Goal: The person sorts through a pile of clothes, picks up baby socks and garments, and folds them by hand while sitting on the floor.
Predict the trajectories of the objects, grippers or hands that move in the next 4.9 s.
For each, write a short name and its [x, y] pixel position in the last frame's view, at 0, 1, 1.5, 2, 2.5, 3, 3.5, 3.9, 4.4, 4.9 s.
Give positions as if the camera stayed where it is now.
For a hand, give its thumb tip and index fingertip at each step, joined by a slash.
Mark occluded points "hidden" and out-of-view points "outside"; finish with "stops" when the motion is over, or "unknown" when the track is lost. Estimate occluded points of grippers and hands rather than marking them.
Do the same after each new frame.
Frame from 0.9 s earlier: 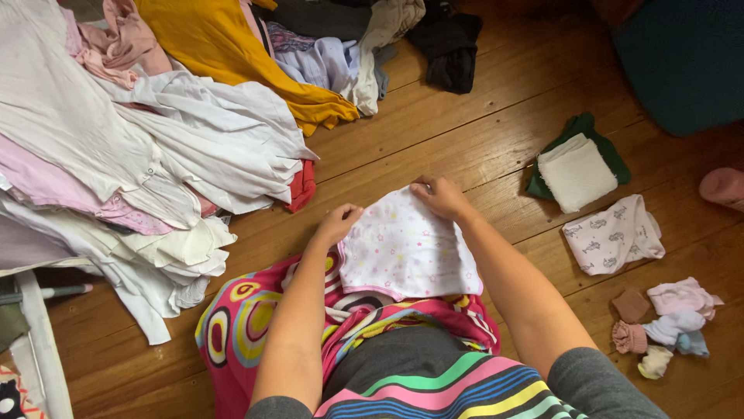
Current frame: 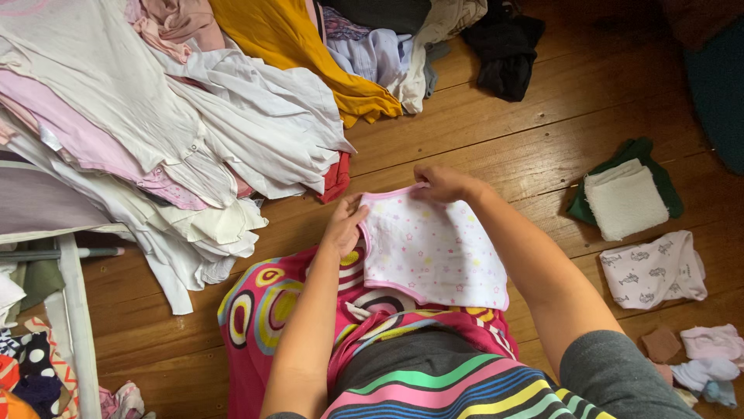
white patterned baby bodysuit with pink trim: [428, 249] [430, 255] [438, 255] [442, 259] [446, 247] [440, 247] [434, 242] [436, 253] stops
left hand: [369, 207]/[366, 195] [374, 212]/[371, 207] [374, 259]/[360, 256] [356, 282]/[356, 259] [368, 247]/[364, 243] [369, 224]/[362, 222] [367, 213]/[368, 204] [365, 239]/[367, 234] [471, 254]/[475, 223] [480, 277]/[486, 245]
right hand: [410, 196]/[425, 188] [421, 199]/[432, 175] [491, 264]/[502, 254] [515, 303]/[513, 289] [522, 260]/[517, 261] [498, 231]/[506, 225] [475, 215]/[485, 213] [506, 259]/[505, 249] [518, 236]/[520, 227] [511, 251]/[515, 240]

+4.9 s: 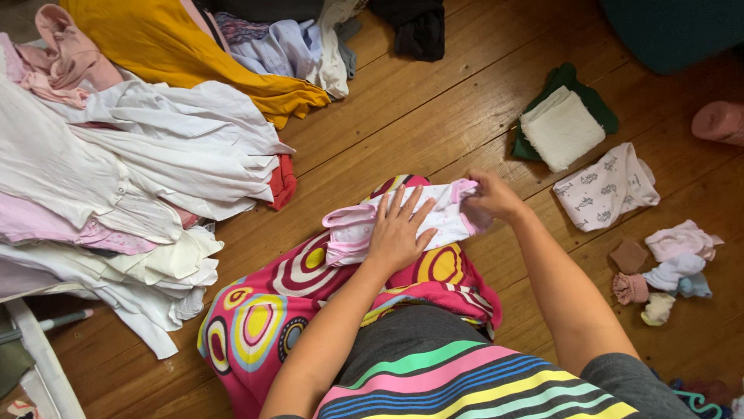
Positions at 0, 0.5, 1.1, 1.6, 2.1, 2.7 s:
white patterned baby bodysuit with pink trim: [399, 222] [399, 223] [446, 216] [374, 228] [378, 232] [475, 207]
left hand: [436, 231]/[433, 200] [467, 245]/[454, 196] [507, 248]/[484, 193] [294, 219]/[343, 206] [339, 226]/[347, 229] [447, 221]/[464, 190]
right hand: [463, 199]/[464, 188] [467, 202]/[449, 228] [526, 181]/[530, 164] [352, 245]/[358, 224] [393, 226]/[404, 213] [502, 219]/[478, 219]

